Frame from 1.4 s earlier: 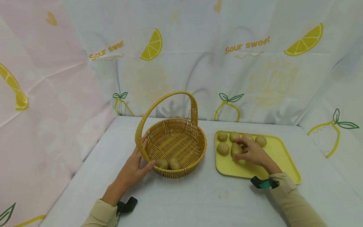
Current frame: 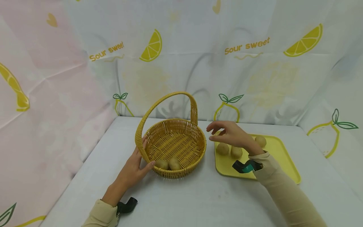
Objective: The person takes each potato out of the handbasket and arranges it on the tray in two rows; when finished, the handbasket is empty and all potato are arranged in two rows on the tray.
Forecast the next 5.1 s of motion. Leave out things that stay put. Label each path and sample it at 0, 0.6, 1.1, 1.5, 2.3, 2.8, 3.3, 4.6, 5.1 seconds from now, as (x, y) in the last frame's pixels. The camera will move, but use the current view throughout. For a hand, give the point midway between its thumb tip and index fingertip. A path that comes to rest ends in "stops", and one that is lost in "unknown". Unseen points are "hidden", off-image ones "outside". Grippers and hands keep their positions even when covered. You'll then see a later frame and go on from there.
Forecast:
brown potato: (174, 165) (174, 165) (174, 165) (174, 165) (170, 151) (167, 155) (167, 152) (176, 136) (181, 134)
right hand: (205, 136) (180, 141) (169, 150) (168, 157) (167, 148) (163, 153) (164, 153) (172, 137) (178, 136)

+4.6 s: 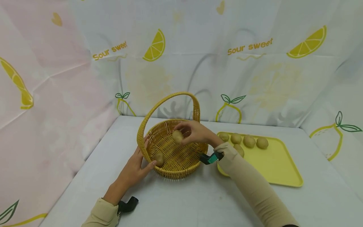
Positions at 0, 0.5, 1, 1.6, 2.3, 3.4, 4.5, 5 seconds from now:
brown potato: (178, 136) (183, 134) (190, 133) (198, 134) (209, 136) (228, 140) (244, 142) (248, 146)
right hand: (174, 137) (180, 136) (185, 135) (194, 135) (206, 137) (225, 141) (241, 143) (244, 146)

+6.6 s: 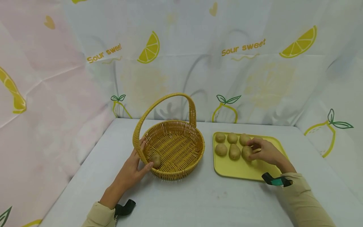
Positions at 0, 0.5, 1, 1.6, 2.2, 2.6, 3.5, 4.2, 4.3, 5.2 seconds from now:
brown potato: (155, 161) (155, 161) (155, 161) (155, 161) (155, 161) (155, 161) (155, 162) (158, 160) (158, 159) (157, 152)
right hand: (244, 151) (245, 153) (229, 140) (190, 137) (167, 145) (156, 151) (152, 163) (154, 162) (154, 161) (152, 154)

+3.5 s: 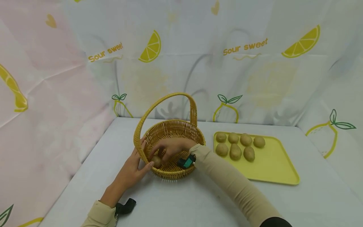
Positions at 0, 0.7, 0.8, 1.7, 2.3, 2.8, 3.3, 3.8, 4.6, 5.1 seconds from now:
brown potato: (156, 161) (159, 159) (159, 159) (157, 151) (157, 148) (157, 143) (164, 140) (172, 138) (188, 138) (202, 139)
left hand: (146, 151) (147, 152) (147, 152) (147, 152) (147, 153) (148, 158) stops
right hand: (152, 163) (155, 162) (155, 160) (153, 153) (153, 150) (153, 146) (160, 142) (167, 140) (183, 140) (197, 141)

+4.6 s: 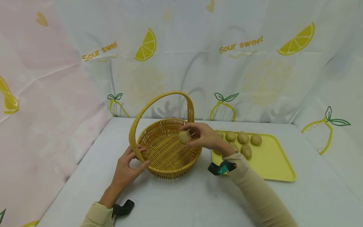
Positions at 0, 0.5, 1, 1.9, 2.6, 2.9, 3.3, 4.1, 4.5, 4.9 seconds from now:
brown potato: (185, 137) (199, 138) (213, 138) (235, 140) (247, 143) (252, 144) (255, 145) (259, 150) stops
right hand: (180, 139) (194, 139) (209, 141) (230, 141) (243, 143) (247, 145) (251, 145) (254, 151) stops

